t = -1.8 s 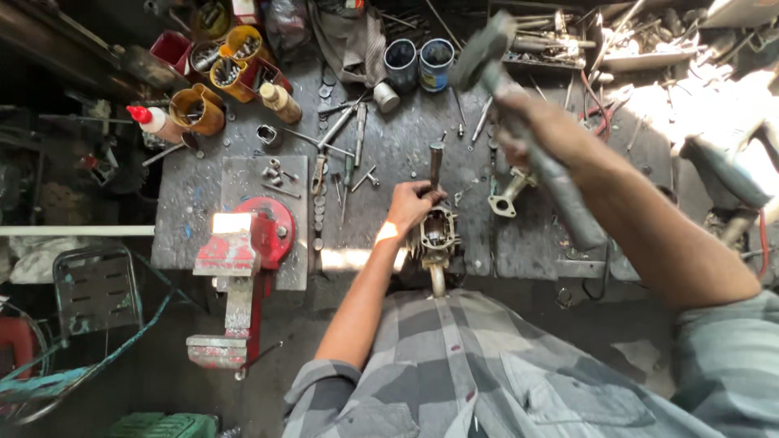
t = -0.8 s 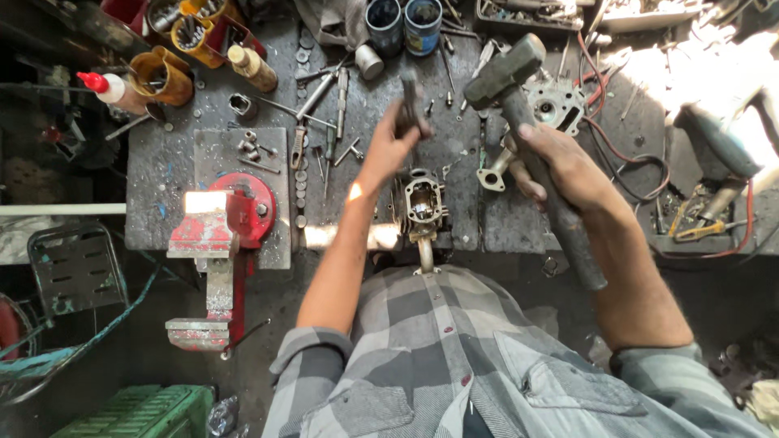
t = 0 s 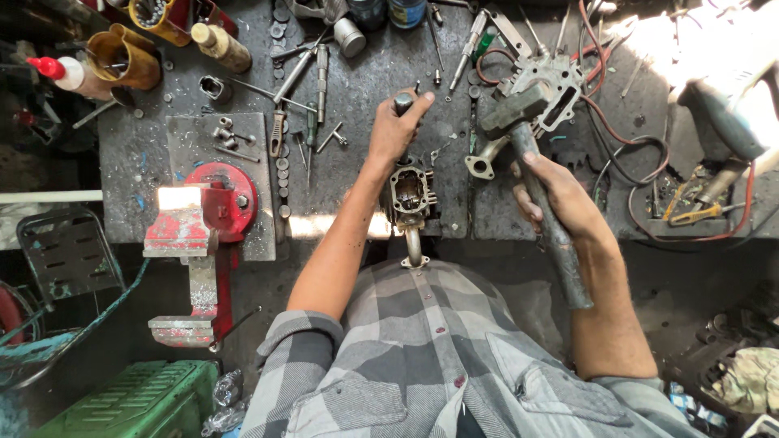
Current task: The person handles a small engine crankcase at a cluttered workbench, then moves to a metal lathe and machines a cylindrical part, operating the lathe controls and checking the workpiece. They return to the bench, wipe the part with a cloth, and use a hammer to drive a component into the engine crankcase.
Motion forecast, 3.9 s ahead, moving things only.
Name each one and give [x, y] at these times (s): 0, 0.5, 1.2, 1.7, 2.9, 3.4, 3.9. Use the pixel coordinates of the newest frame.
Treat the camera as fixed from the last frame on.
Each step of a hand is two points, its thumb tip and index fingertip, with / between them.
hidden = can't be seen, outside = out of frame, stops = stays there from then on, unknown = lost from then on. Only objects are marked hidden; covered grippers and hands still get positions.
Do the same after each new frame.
heavy hammer with grey metal handle: [539, 189] [495, 141] [481, 132] hidden [564, 44] [492, 114] hidden
left hand: [429, 98]/[413, 121] [430, 116]/[421, 130] [440, 121]/[428, 133] [436, 118]/[428, 126] [431, 112]/[423, 126] [436, 113]/[430, 128] [436, 117]/[426, 125]
right hand: [531, 155]/[513, 176] [472, 123]/[474, 127] [436, 93]/[447, 123] unknown

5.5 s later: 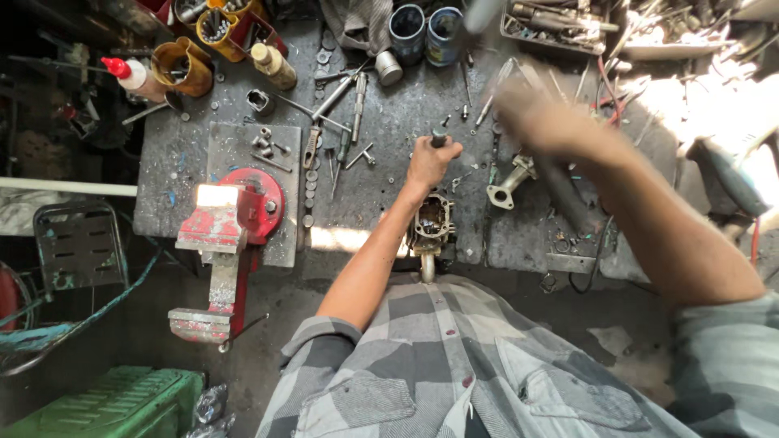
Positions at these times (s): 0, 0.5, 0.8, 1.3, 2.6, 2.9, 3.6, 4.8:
heavy hammer with grey metal handle: [526, 122] [585, 53] [503, 158] [541, 39] [632, 130] [561, 84] [563, 67] [532, 161]
right hand: [508, 69]/[500, 83] outside/[597, 13] [481, 121]/[485, 146] [620, 11]/[605, 9] [637, 44]/[598, 67] [572, 49]/[548, 68] [584, 14]/[555, 39] [514, 132]/[507, 153]

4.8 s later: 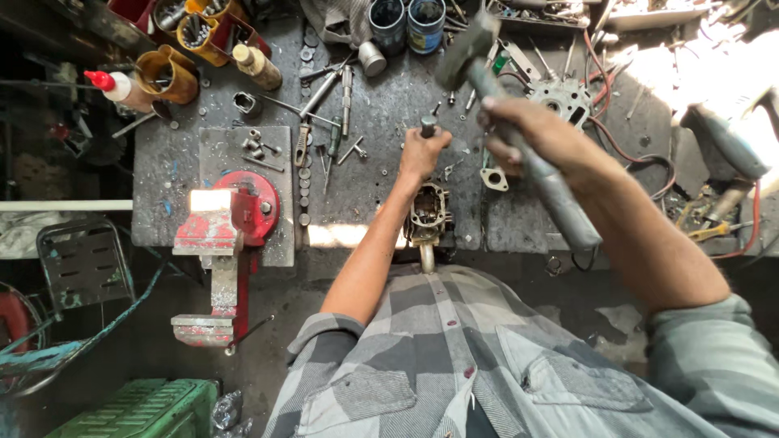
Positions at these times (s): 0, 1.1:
heavy hammer with grey metal handle: [517, 131] [557, 70]
right hand: [497, 103]/[492, 126] outside/[541, 26]

